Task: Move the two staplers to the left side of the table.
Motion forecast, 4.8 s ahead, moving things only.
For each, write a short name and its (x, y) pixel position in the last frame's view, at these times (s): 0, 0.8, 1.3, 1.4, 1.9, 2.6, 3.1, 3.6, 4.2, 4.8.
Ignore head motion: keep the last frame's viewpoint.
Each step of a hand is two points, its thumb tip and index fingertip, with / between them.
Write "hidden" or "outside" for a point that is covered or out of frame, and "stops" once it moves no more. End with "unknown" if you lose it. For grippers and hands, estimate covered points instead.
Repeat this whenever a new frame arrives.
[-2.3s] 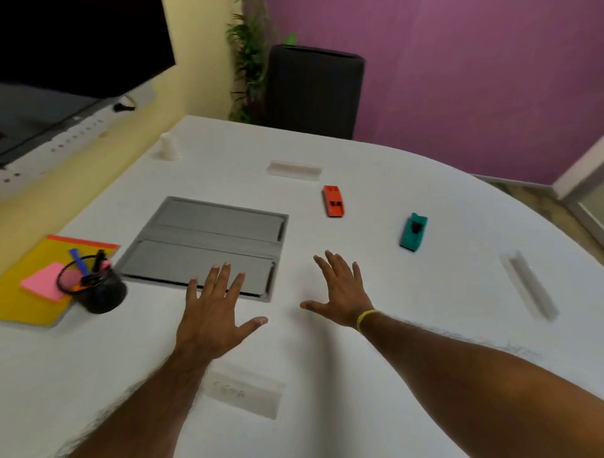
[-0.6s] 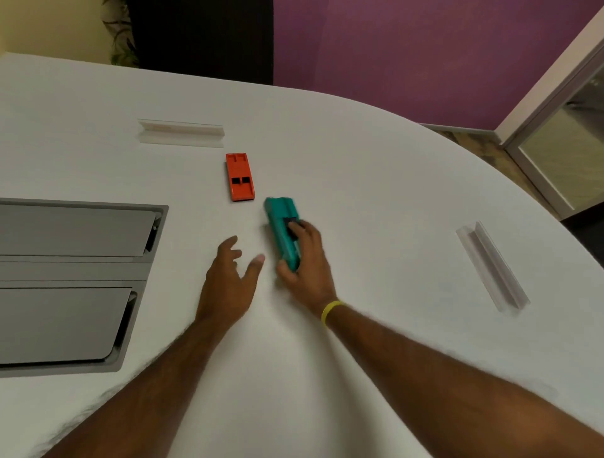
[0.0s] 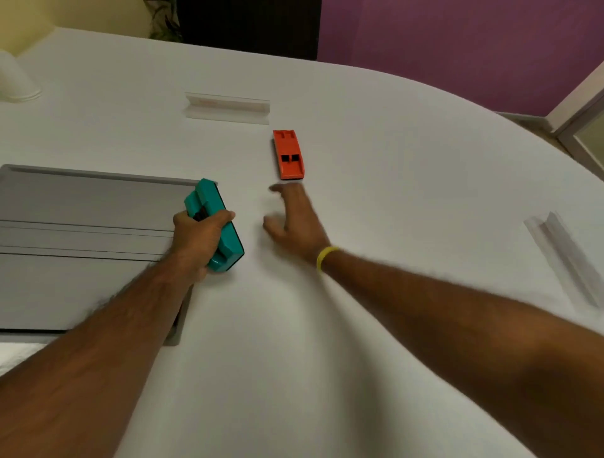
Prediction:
teal stapler: (216, 225) (216, 235) (241, 431) outside hidden hidden hidden hidden outside outside
orange-red stapler: (289, 154) (294, 159) (350, 365) outside outside hidden hidden outside outside outside
left hand: (232, 213)/(211, 213) (238, 235)/(198, 205) outside/(206, 385) outside unknown
right hand: (269, 218)/(277, 191) (292, 189)/(293, 158) (341, 447)/(359, 379) outside unknown

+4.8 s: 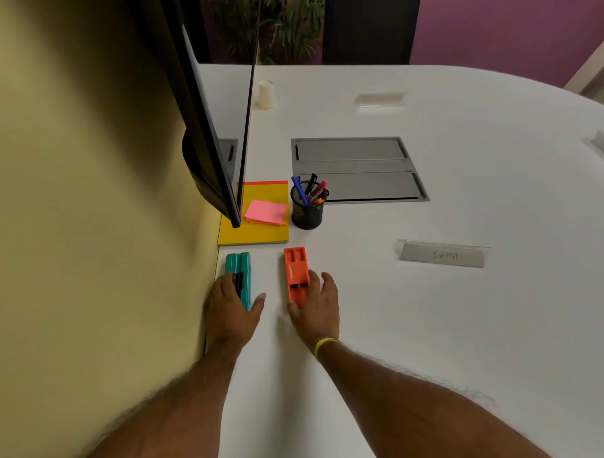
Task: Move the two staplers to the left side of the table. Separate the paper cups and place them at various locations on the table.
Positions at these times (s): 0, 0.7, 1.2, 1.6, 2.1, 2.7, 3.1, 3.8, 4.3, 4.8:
left hand: (266, 296)/(229, 276) (427, 415)/(366, 316) outside unknown
right hand: (289, 298)/(313, 271) (454, 401)/(477, 321) outside unknown

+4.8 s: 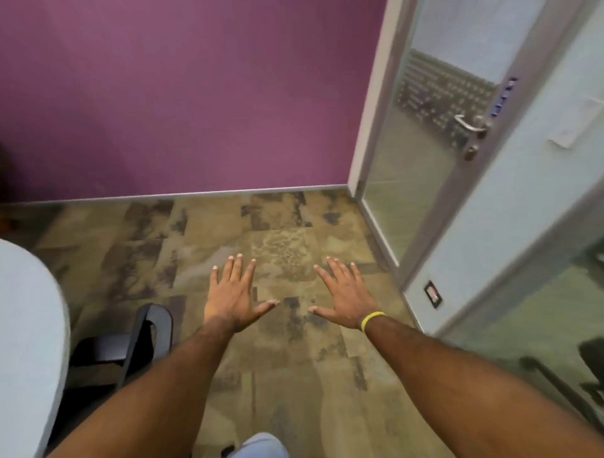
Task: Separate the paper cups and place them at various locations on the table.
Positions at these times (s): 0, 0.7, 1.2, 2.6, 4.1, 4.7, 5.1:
left hand: (279, 297)/(251, 257) (191, 195)/(159, 186) (112, 148)/(73, 147) outside outside outside outside
right hand: (310, 307)/(319, 264) (212, 191)/(209, 169) (137, 144)/(126, 130) outside outside outside outside

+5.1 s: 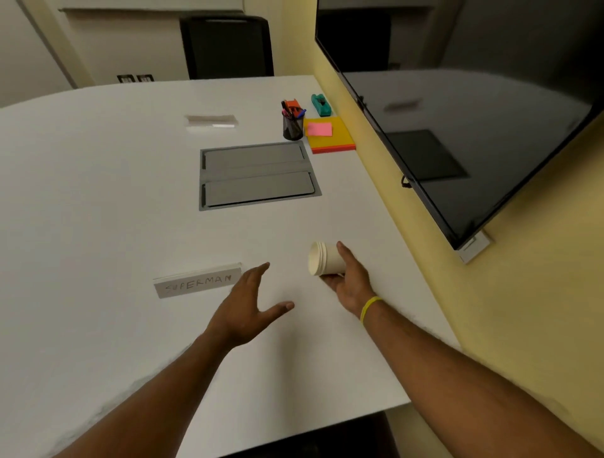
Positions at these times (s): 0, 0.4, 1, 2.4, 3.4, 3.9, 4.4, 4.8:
white paper cup: (328, 259) (184, 320) outside (95, 307) (124, 290) stops
left hand: (292, 302)/(265, 260) (172, 356)/(159, 294) outside outside outside outside outside outside
right hand: (331, 248)/(330, 252) (180, 304)/(197, 302) outside (63, 320)/(103, 300) outside outside outside outside

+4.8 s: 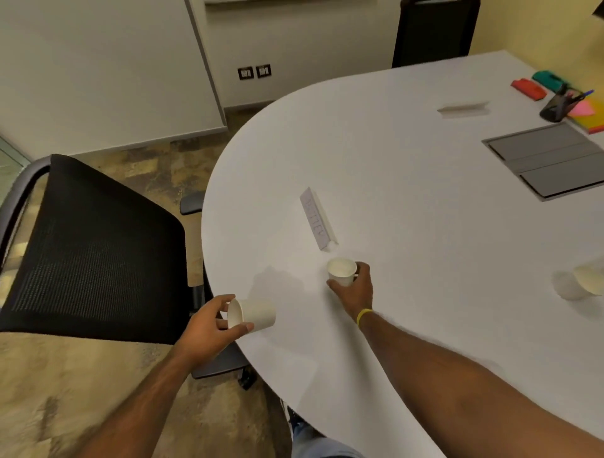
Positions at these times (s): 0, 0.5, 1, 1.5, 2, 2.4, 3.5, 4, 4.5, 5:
white paper cup: (251, 314) (258, 286) (189, 289) (62, 284) (95, 214) (88, 154) (188, 108) (239, 82) (271, 64) (336, 74)
left hand: (250, 325)/(234, 295) (255, 295)/(245, 269) (183, 305)/(183, 261) (35, 297)/(53, 242) outside outside (137, 68)/(161, 58) (211, 47)/(236, 41) (265, 23)/(288, 21) (331, 29)/(354, 28)
right hand: (327, 283)/(349, 268) (323, 281)/(352, 263) (233, 323)/(263, 293) (55, 299)/(95, 263) (81, 221)/(104, 202) (76, 160)/(94, 145) (178, 107)/(196, 105) (232, 81)/(246, 77) (265, 59)/(277, 65) (334, 69)/(342, 75)

